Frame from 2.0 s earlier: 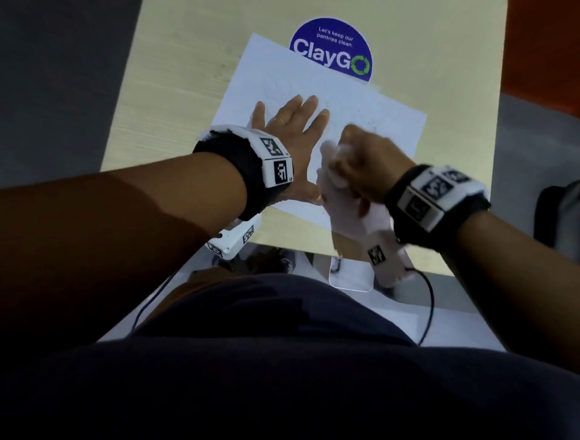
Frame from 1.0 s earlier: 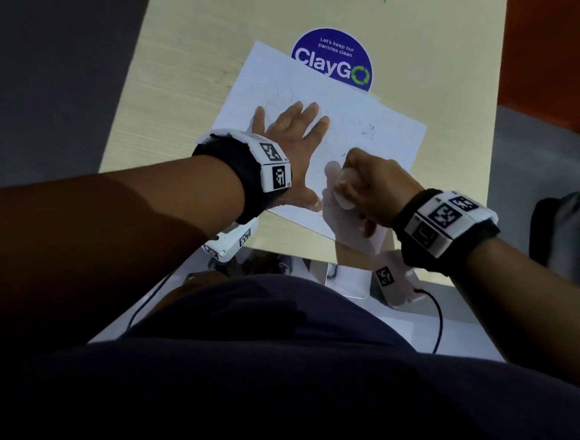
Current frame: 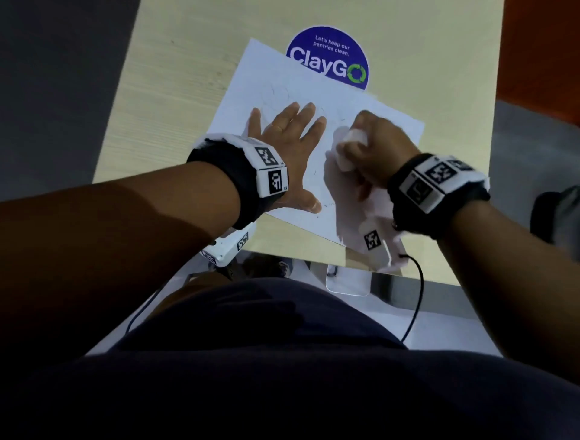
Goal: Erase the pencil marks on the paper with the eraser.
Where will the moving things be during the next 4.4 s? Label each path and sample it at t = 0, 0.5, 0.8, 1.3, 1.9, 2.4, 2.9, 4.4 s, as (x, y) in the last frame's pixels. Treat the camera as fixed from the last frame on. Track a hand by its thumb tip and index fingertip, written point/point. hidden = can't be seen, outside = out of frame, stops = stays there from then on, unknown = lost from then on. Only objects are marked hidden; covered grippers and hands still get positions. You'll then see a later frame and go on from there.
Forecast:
white eraser: (349, 149) (358, 126) (362, 103) (358, 128) (360, 136) (352, 109) (350, 98) (360, 127)
left hand: (319, 203)/(319, 114) (332, 178)/(336, 98) (332, 182)/(332, 99) (333, 183)/(332, 100) (334, 182)/(333, 99) (333, 182)/(327, 93) stops
right hand: (343, 141)/(349, 136) (356, 133)/(359, 128) (359, 97)/(362, 88) (353, 127)/(351, 120) (356, 139)/(355, 133) (348, 105)/(350, 99) (343, 92)/(347, 84) (356, 122)/(355, 121)

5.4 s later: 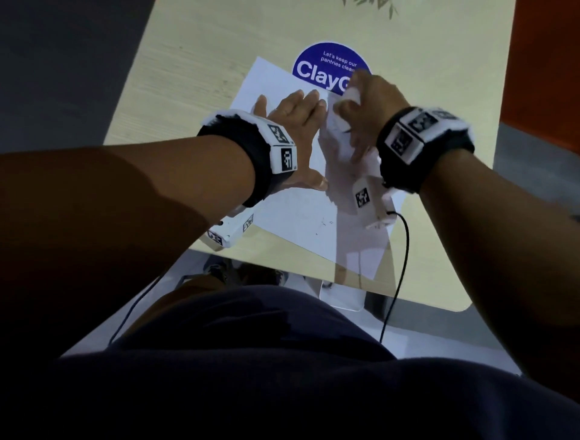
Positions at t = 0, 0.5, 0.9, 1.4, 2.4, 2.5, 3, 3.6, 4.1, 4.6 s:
white eraser: (345, 109) (346, 136) (347, 107) (349, 135) (335, 108) (336, 111) (342, 127) (348, 147) (352, 148) (339, 128)
left hand: (326, 181)/(318, 100) (327, 181)/(318, 99) (327, 180)/(319, 99) (327, 181)/(318, 100) (328, 184)/(316, 97) (327, 182)/(316, 97) (326, 182)/(315, 98) (326, 182)/(314, 98) (326, 181)/(315, 96) (320, 182)/(303, 102)
right hand: (339, 106)/(341, 98) (339, 129)/(343, 125) (339, 106)/(344, 98) (341, 131)/(346, 125) (328, 99)/(331, 96) (330, 103)/(334, 101) (336, 125)/(337, 118) (344, 142)/(349, 137) (347, 142)/(351, 140) (334, 124)/(337, 119)

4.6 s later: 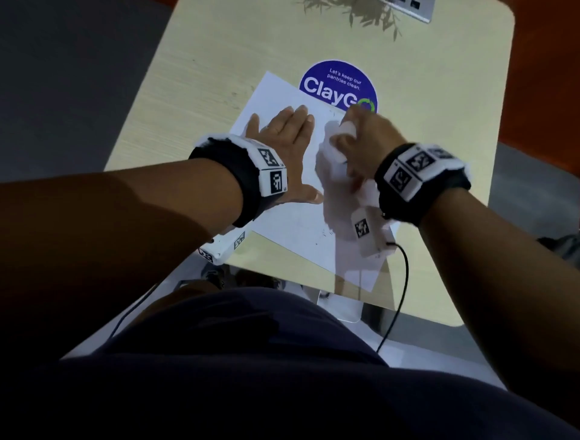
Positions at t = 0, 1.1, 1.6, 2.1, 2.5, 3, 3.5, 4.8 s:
white eraser: (342, 142) (330, 133) (331, 159) (335, 130) (336, 154) (340, 135) (337, 153) (331, 163)
right hand: (338, 138)/(340, 134) (326, 128)/(327, 126) (326, 146)/(331, 148) (328, 126)/(332, 122) (332, 148)/(336, 145) (332, 133)/(336, 125) (330, 141)/(336, 142) (328, 153)/(331, 152)

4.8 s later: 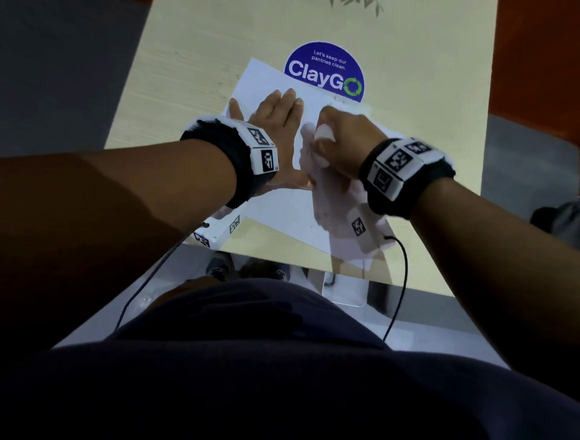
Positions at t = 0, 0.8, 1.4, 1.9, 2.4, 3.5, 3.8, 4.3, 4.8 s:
white eraser: (322, 144) (324, 130) (320, 118) (315, 136) (316, 115) (315, 154) (317, 137) (318, 116) (307, 142)
white sheet of paper: (304, 161) (314, 143) (309, 146) (307, 146) (307, 146) (307, 146) (307, 146) (309, 150) (307, 151)
left hand: (314, 177)/(296, 98) (299, 179)/(283, 93) (307, 178)/(295, 99) (308, 179)/(291, 95) (307, 178)/(291, 94) (305, 177)/(290, 92) (306, 178)/(290, 93) (296, 182)/(279, 98) (297, 183)/(279, 96)
right hand: (318, 133)/(320, 133) (320, 127)/(323, 124) (318, 121)/(317, 116) (313, 140)/(313, 131) (311, 116)/(313, 111) (313, 154)/(315, 151) (315, 132)/(317, 129) (311, 117)/(311, 111) (303, 141)/(304, 132)

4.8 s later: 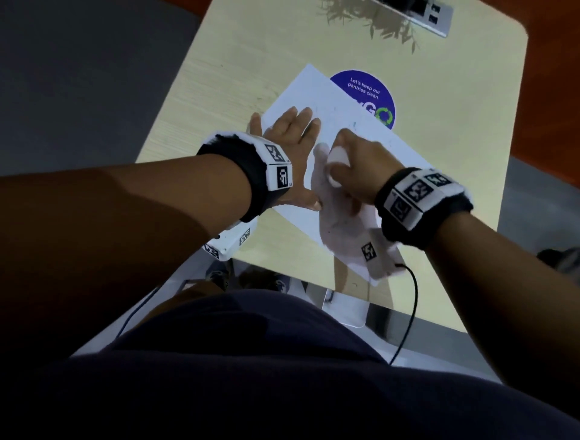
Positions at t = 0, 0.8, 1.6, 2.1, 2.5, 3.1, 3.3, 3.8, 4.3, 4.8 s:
white eraser: (336, 164) (328, 126) (327, 169) (331, 136) (336, 170) (340, 153) (342, 151) (347, 151) (342, 133) (335, 183)
white sheet of paper: (336, 173) (337, 172) (337, 172) (337, 172) (337, 172) (337, 172) (337, 172) (337, 172) (337, 172) (340, 189)
left hand: (320, 202)/(314, 117) (323, 202)/(310, 113) (322, 202)/(310, 115) (321, 200)/(311, 114) (320, 202)/(311, 114) (321, 203)/(311, 114) (321, 202)/(310, 115) (321, 203)/(310, 115) (320, 202)/(311, 116) (306, 164)/(313, 92)
right hand: (333, 163)/(335, 154) (326, 124)/(327, 120) (321, 164)/(325, 159) (329, 127)/(331, 129) (334, 166)/(338, 162) (335, 151)/(341, 147) (337, 148)/(340, 142) (340, 151)/(343, 143) (336, 137)/(338, 128) (334, 181)/(336, 175)

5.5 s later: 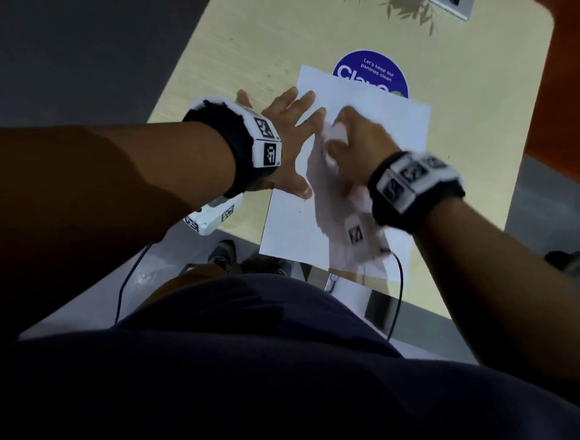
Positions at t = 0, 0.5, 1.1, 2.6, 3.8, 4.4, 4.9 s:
white eraser: (335, 144) (333, 155) (337, 135) (335, 139) (327, 134) (324, 142) (313, 163)
left hand: (309, 191)/(320, 107) (311, 191)/(320, 107) (311, 190)/(320, 106) (313, 192)/(320, 107) (303, 200)/(310, 108) stops
right hand: (331, 138)/(334, 131) (329, 156)/(331, 147) (331, 129)/(335, 127) (331, 135)/(333, 132) (321, 131)/(323, 121) (316, 138)/(320, 129) (308, 157)/(311, 149)

